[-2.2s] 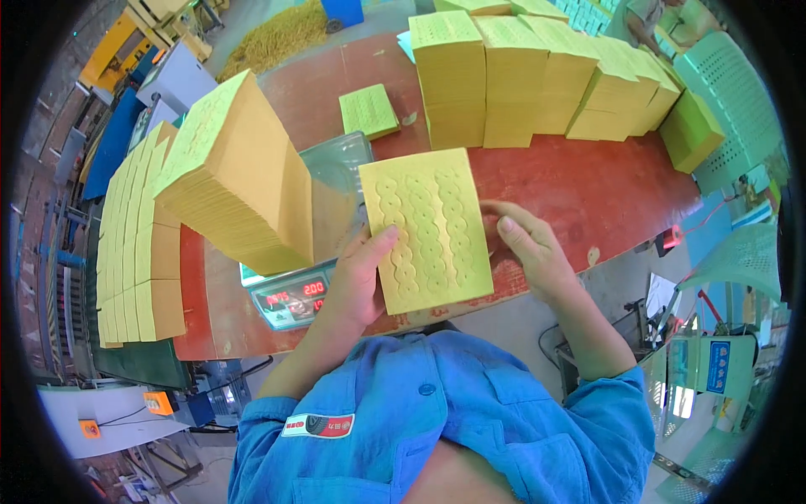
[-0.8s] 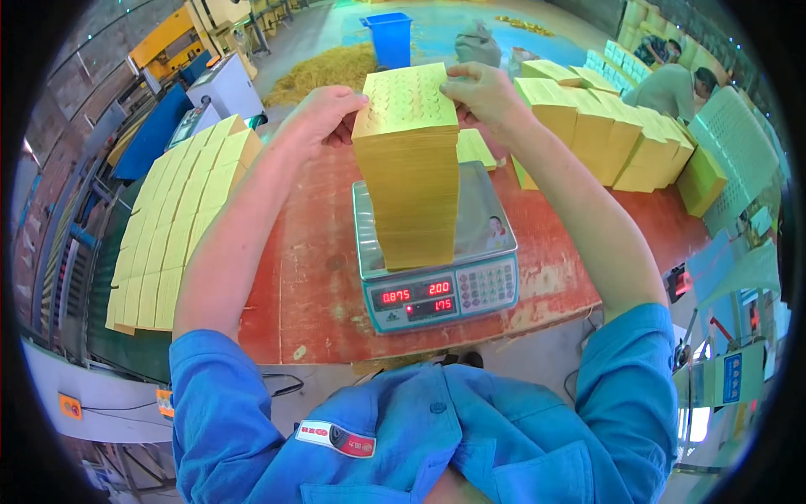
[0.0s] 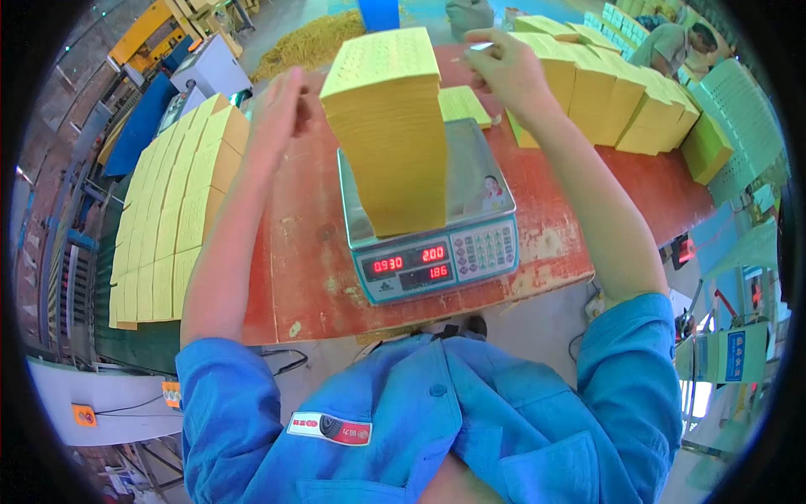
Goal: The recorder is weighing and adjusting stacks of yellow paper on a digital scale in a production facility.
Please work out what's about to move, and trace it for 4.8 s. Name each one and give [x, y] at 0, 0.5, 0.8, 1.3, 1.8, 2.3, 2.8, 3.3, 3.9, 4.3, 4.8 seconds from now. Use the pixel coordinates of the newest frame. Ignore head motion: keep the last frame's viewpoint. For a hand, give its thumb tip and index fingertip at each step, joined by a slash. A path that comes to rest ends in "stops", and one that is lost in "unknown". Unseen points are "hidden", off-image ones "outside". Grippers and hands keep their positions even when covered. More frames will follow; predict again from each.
tall stack of yellow paper: [390, 145] [390, 145] [390, 145] [390, 145] [386, 128] [373, 154] [482, 198] [586, 220] [613, 216] [621, 185] [627, 180]
left hand: [299, 75]/[307, 95] [284, 288]/[271, 273] [286, 289]/[273, 274] [247, 197]/[261, 190] [341, 57]/[349, 80] [309, 91]/[329, 105] [365, 136]/[382, 135] [503, 211]/[497, 196] [546, 207]/[542, 207] [547, 202]/[543, 188] [583, 190]/[573, 177]
right hand: [469, 55]/[469, 42] [561, 209]/[561, 196] [562, 211]/[563, 198] [545, 165]/[542, 157] [425, 92]/[400, 110] [438, 233]/[423, 238] [543, 222]/[514, 234] [634, 223]/[634, 230] [645, 216]/[632, 217] [645, 221]/[640, 198] [636, 218]/[637, 194]

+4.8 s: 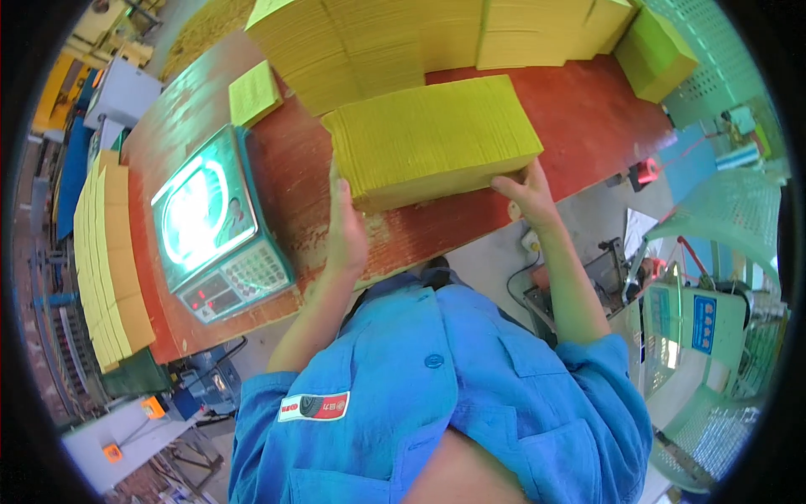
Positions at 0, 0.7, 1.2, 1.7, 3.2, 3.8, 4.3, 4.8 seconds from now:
tall stack of yellow paper: [433, 141] [423, 138] [563, 100] [568, 88] [645, 81] [645, 80] [652, 84] [658, 85]
left hand: [339, 186]/[347, 159] [353, 163]/[349, 143] [560, 29]/[547, 32] [562, 23]/[552, 34] [596, 25]/[605, 35] [608, 17]/[610, 25] [591, 22]/[591, 18] [592, 19]/[590, 17]
right hand: [492, 180]/[503, 138] [493, 172]/[509, 122] [616, 126]/[584, 114] [604, 100]/[584, 102] [685, 84]/[674, 68] [673, 71]/[661, 55] [669, 103]/[679, 87] [665, 104]/[680, 92]

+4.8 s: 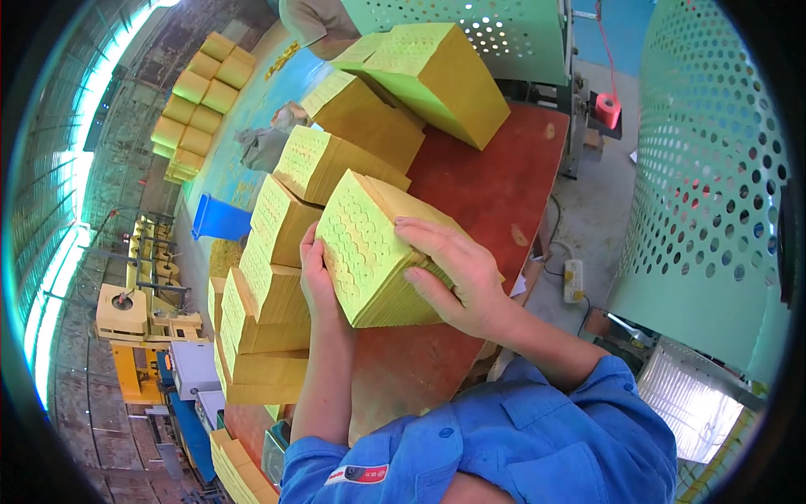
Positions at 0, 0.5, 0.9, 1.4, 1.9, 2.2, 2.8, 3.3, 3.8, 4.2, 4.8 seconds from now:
tall stack of yellow paper: [393, 252] [390, 272] [412, 197] [403, 180] [417, 145] [420, 132] [426, 121] [429, 119] [415, 153] stops
left hand: [317, 240]/[324, 223] [332, 286]/[333, 236] [405, 201]/[398, 159] [415, 240]/[394, 168] [423, 174]/[411, 118] [431, 159]/[427, 104] [421, 144]/[417, 90] [438, 268]/[431, 220] outside/[378, 503] outside outside
right hand: [410, 277]/[408, 235] [448, 353]/[447, 336] [463, 273]/[468, 262] [474, 248]/[493, 238] [475, 210]/[490, 199] [477, 202]/[492, 191] [477, 189]/[489, 181] [493, 189]/[498, 179] [389, 441]/[384, 443] outside outside

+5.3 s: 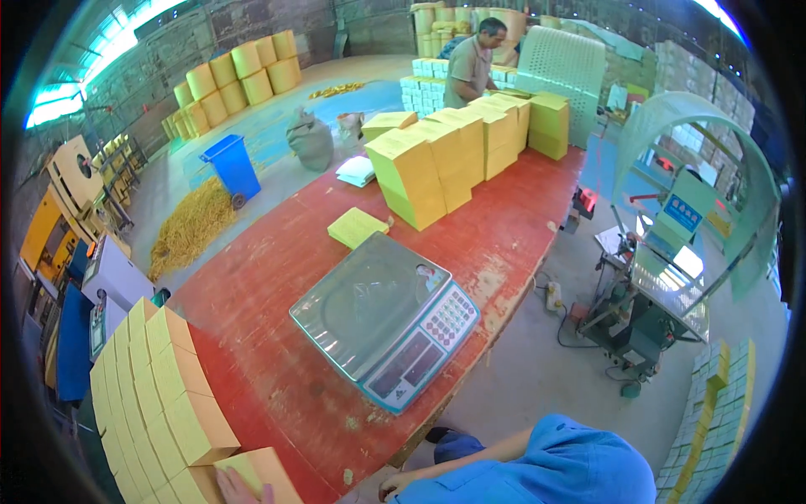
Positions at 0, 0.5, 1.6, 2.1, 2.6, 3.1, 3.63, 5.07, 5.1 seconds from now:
short block of yellow paper: [258, 479] [315, 493] [355, 281] [377, 310] stops
short block of yellow paper: [201, 427] [201, 427] [201, 427] [201, 427] [219, 426] [329, 474] [341, 487] [329, 232] [330, 232]
left hand: [266, 485]/[226, 469] outside/[278, 486] [334, 333]/[352, 292] [231, 425]/[209, 432] [233, 430]/[199, 414] outside/[277, 492] outside/[326, 483] [290, 221]/[296, 232] [295, 219]/[299, 232]
right hand: [348, 463]/[341, 451] outside/[327, 493] [381, 281]/[360, 247] [393, 296]/[366, 266] [366, 420]/[334, 400] [328, 462]/[311, 440] [349, 476]/[334, 457] [349, 206]/[344, 225] [349, 207]/[345, 226]

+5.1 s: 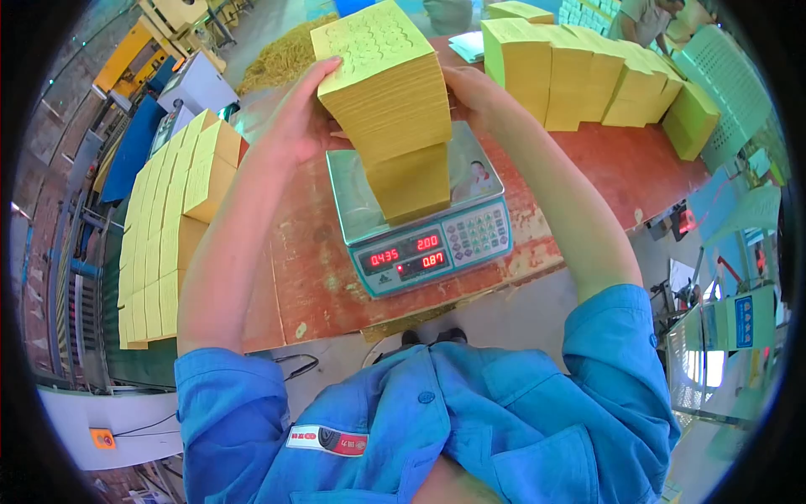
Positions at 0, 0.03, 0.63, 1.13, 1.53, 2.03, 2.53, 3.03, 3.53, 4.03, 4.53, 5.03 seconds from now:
short block of yellow paper: [383, 82] [386, 83] [393, 94] [386, 98] stops
thin bundle of yellow paper: hidden hidden hidden hidden hidden hidden hidden [446, 94] [446, 94] [439, 97] [441, 98] [449, 78]
left hand: [332, 56]/[352, 72] [340, 56]/[357, 73] [354, 68]/[364, 89] [304, 99]/[323, 101] [333, 134]/[328, 123] [284, 321]/[267, 307] [283, 320]/[265, 308] [272, 301]/[265, 294] [279, 319]/[269, 311] [311, 380]/[297, 375] [322, 388]/[304, 384] [374, 318]/[378, 307]
right hand: [424, 65]/[413, 83] [426, 67]/[415, 85] [427, 85]/[419, 102] [441, 80]/[429, 90] [456, 88]/[444, 89] [570, 204]/[573, 188] [569, 205]/[572, 189] [570, 209]/[572, 194] [471, 123]/[473, 118] [457, 114]/[455, 114] [456, 120]/[452, 116] [463, 81]/[460, 78]

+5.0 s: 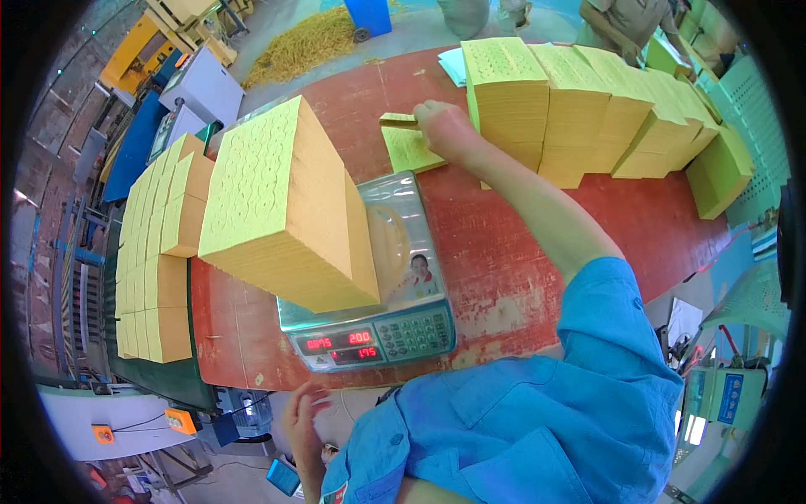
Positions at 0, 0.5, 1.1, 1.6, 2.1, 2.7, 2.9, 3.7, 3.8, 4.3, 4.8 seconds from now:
thin bundle of yellow paper: [405, 122] [488, 309] [529, 295] [528, 281] [517, 331] [249, 132] [257, 138] [260, 149] [259, 153] stops
left hand: [308, 397]/[316, 383] [458, 283]/[491, 283] [500, 304]/[510, 280] [496, 293]/[501, 279] [460, 352]/[459, 336] [207, 144]/[217, 152] [220, 148]/[226, 156] [223, 155]/[223, 167] [225, 158]/[224, 168] [251, 204]/[227, 168] [248, 325]/[244, 314]
right hand: [425, 125]/[422, 121] [523, 344]/[524, 335] [549, 300]/[549, 289] [548, 292]/[548, 282] [559, 335]/[550, 332] [289, 105]/[298, 92] [295, 118]/[306, 106] [296, 125]/[307, 116] [297, 132]/[309, 122] [349, 123]/[353, 101] [551, 298]/[558, 286]

